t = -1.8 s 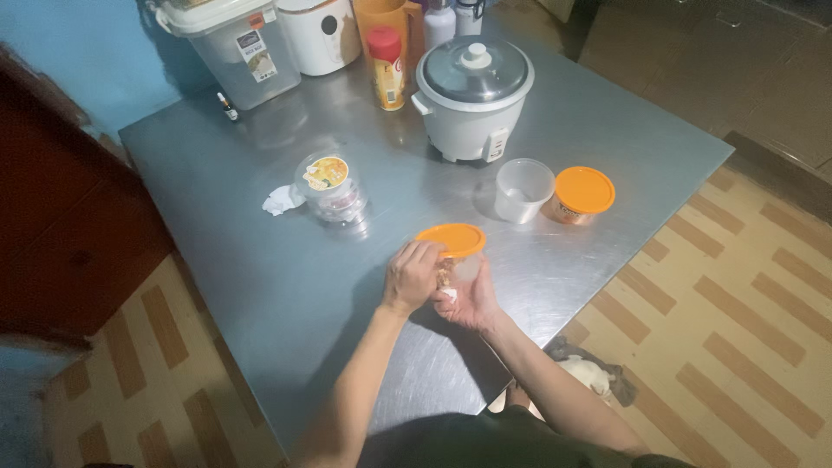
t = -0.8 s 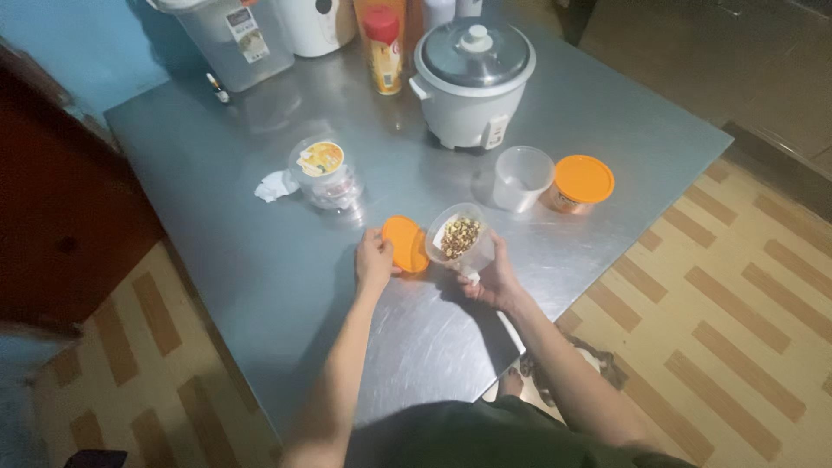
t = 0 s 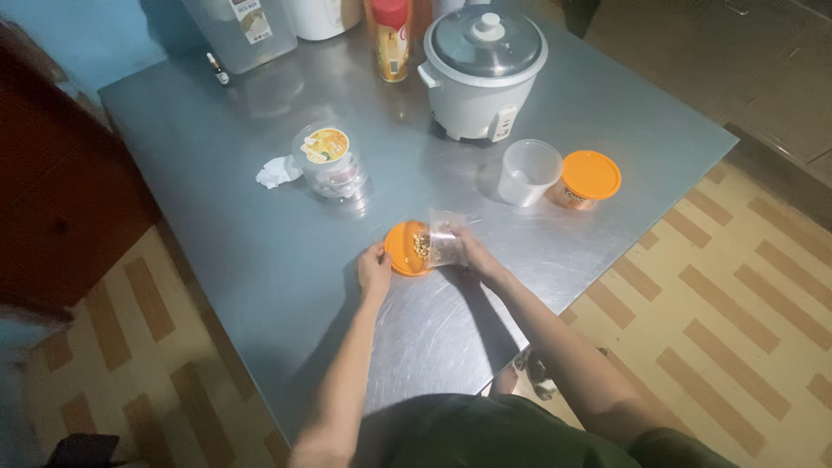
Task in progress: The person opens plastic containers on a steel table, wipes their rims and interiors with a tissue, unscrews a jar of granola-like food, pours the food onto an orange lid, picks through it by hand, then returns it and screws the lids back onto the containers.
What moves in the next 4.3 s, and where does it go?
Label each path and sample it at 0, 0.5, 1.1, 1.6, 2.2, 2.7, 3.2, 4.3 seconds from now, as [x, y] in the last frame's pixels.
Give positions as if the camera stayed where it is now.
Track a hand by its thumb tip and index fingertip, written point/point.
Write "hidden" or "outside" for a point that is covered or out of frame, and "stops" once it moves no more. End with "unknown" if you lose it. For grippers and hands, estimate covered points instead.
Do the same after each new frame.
clear plastic tub: [446, 241] [431, 238] [420, 240] [415, 239] [413, 237] [466, 211] [468, 236] [562, 207]
granola-like food: [428, 244] [414, 245] [413, 246] [407, 248] [408, 254] [411, 245] stops
left hand: [386, 253]/[383, 243] [384, 256]/[381, 243] [383, 260]/[379, 244] [386, 259]/[382, 248] [385, 263]/[382, 247] [413, 260]/[386, 230] [485, 272]/[440, 210] [569, 194]/[551, 170]
right hand: [452, 225]/[440, 229] [436, 229]/[451, 216] [416, 232]/[445, 209] [403, 236]/[439, 201] [403, 238]/[432, 192] [499, 193]/[459, 220] [490, 232]/[466, 238] [564, 214]/[558, 196]

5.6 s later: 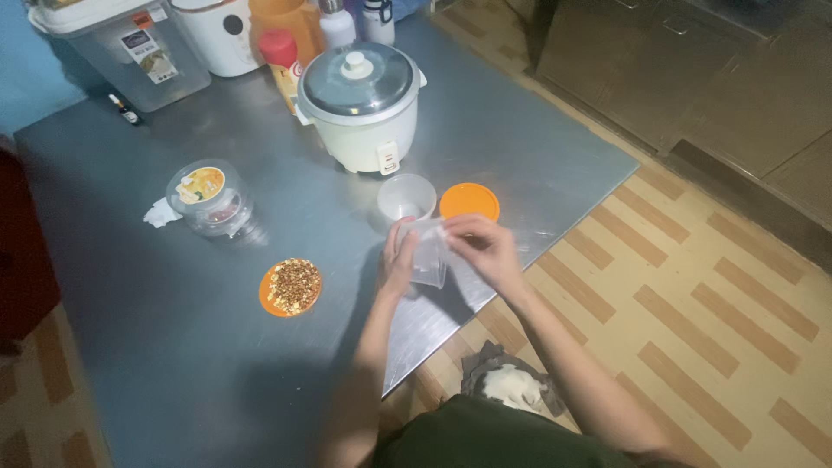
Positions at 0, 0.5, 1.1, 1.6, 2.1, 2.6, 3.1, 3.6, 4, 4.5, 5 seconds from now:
clear plastic tub: [424, 252] [421, 261] [388, 273] [345, 293] [335, 293] [312, 275] [327, 289] [318, 278] [319, 273] [329, 284] [338, 293]
crumpled white tissue: [446, 234] [418, 225] [409, 241] [368, 260] [371, 267] [328, 297] [316, 296] [303, 296] [293, 295] [324, 291] hidden
left hand: [409, 232]/[411, 220] [402, 236]/[414, 232] [377, 247]/[386, 242] [324, 271]/[340, 257] [308, 271]/[325, 261] [278, 254]/[298, 245] [308, 265]/[324, 256] [294, 258]/[314, 251] [294, 254]/[304, 240] [312, 260]/[333, 256] [310, 270]/[341, 272]
right hand: [452, 240]/[448, 232] [438, 240]/[429, 222] [408, 245]/[409, 235] [369, 268]/[368, 258] [361, 279]/[364, 287] [326, 307]/[339, 304] [319, 314]/[320, 306] [307, 292]/[299, 271] [313, 296]/[301, 284] [321, 294]/[321, 283] [304, 314]/[292, 303]

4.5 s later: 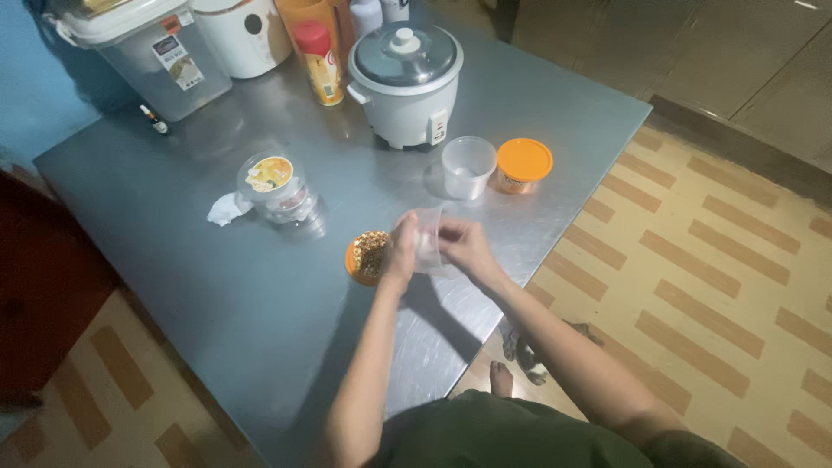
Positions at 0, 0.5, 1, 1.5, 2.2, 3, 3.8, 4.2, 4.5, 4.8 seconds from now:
clear plastic tub: [422, 241] [426, 251] [414, 248] [409, 235] [423, 237] [539, 252] [760, 311] [779, 349] [763, 344] [737, 331]
crumpled white tissue: [426, 243] hidden hidden hidden [448, 240] [530, 258] [766, 320] [794, 337] [755, 343] [739, 332]
left hand: [408, 217]/[418, 215] [400, 231]/[420, 233] [375, 235]/[405, 229] [370, 221]/[392, 206] [382, 232]/[413, 222] [546, 273]/[529, 211] [767, 356]/[746, 271] [779, 387]/[781, 306] [768, 385]/[761, 303] [758, 378]/[733, 299]
right hand: [426, 246]/[421, 237] [420, 263]/[408, 254] [422, 279]/[416, 274] [448, 250]/[439, 245] [452, 244]/[456, 235] [566, 248]/[538, 247] [775, 321]/[757, 308] [798, 353]/[799, 335] [775, 351]/[776, 334] [727, 334]/[722, 314]

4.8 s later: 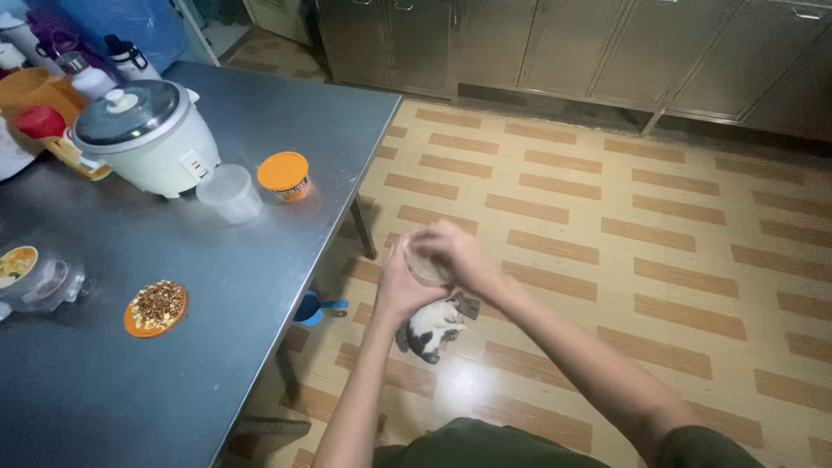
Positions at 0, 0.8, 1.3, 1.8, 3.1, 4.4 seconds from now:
clear plastic tub: [430, 256] [423, 252] [412, 259] [420, 269] [351, 261] [226, 273]
crumpled white tissue: [431, 256] [392, 245] hidden hidden hidden hidden
left hand: [455, 286]/[421, 232] [392, 249]/[427, 243] [394, 256]/[406, 251] [396, 264]/[425, 258] [334, 262]/[349, 256] [194, 264]/[201, 256]
right hand: [430, 261]/[414, 247] [425, 278]/[400, 257] [419, 292]/[409, 279] [414, 268]/[405, 259] [351, 266]/[338, 258] [223, 301]/[209, 299]

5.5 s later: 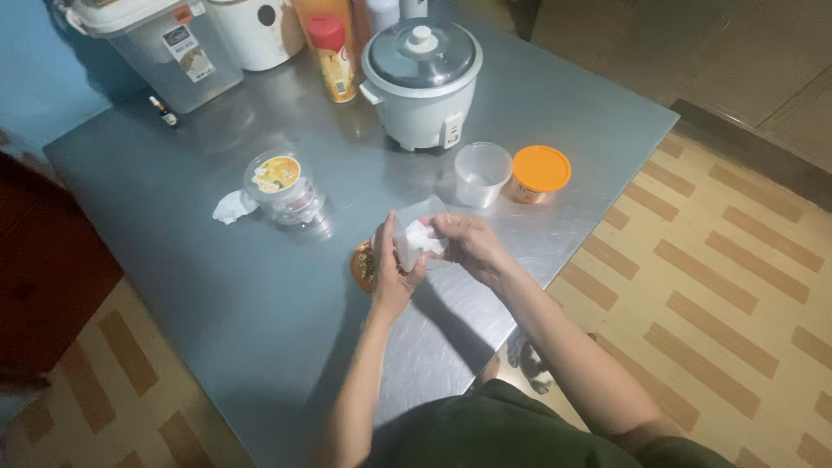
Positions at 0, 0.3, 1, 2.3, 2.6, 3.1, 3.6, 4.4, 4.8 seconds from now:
round orange lid: [372, 265] [372, 265] [372, 265] [372, 265] [372, 265] [378, 260] [375, 263] [390, 239] [422, 233]
clear plastic tub: [419, 233] [418, 230] [419, 243] [420, 257] [425, 261] stops
crumpled white tissue: [421, 238] [412, 254] [416, 245] [471, 242] [458, 245] [466, 243] [465, 241] [475, 257] [475, 257]
granola-like food: [368, 264] [368, 264] [368, 264] [368, 264] [368, 264] [386, 259] [380, 262] [393, 238] [423, 231]
left hand: [428, 257]/[389, 214] [380, 226]/[408, 219] [430, 247]/[394, 208] [381, 250]/[406, 243] [393, 249]/[398, 248] [396, 292]/[364, 230] [389, 291]/[359, 234] [396, 272]/[378, 203] [418, 241]/[393, 187]
right hand: [438, 218]/[421, 224] [420, 251]/[411, 243] [432, 233]/[420, 235] [474, 222]/[463, 217] [461, 249]/[451, 236] [475, 250]/[466, 238] [459, 243]/[462, 226] [422, 237]/[406, 237] [457, 234]/[441, 234]

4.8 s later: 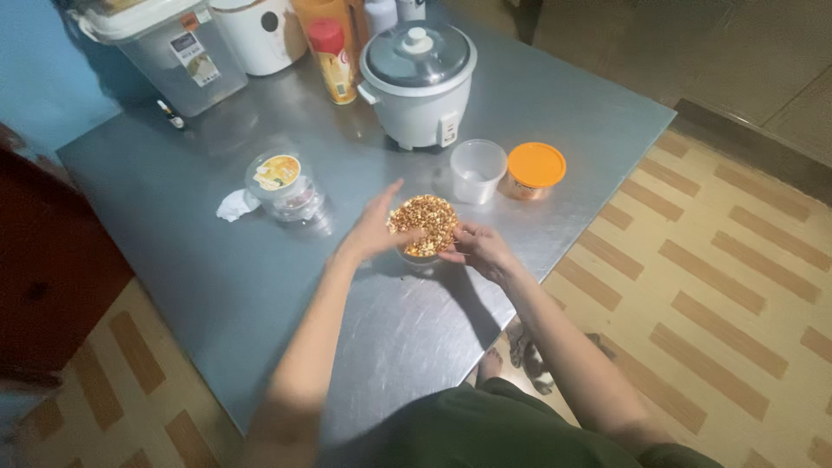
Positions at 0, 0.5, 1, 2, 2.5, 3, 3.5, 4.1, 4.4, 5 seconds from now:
round orange lid: [422, 226] [452, 227] [452, 228] [448, 221] [437, 223] [437, 219] [447, 207] [429, 219] [436, 227] [423, 212]
crumpled white tissue: [472, 246] [472, 246] [472, 246] [472, 246] [472, 246] [472, 246] [472, 246] [477, 239] [433, 223] [455, 234]
granola-like food: [424, 225] [452, 225] [447, 231] [434, 243] [438, 249] stops
left hand: [418, 234]/[394, 183] [394, 273]/[385, 250] [400, 276]/[400, 268] [413, 238]/[414, 232] [423, 241]/[423, 233] [416, 236]/[405, 232] [416, 226]/[403, 218] [414, 227]/[413, 220] [423, 237]/[421, 227] [407, 224]/[404, 211]
right hand: [456, 228]/[442, 228] [485, 229]/[472, 225] [481, 228]/[472, 225] [471, 219]/[467, 215] [463, 228]/[460, 220] [470, 223]/[463, 213] [471, 225]/[471, 213] [480, 247]/[475, 239] [441, 233]/[442, 212] [455, 231]/[454, 224]

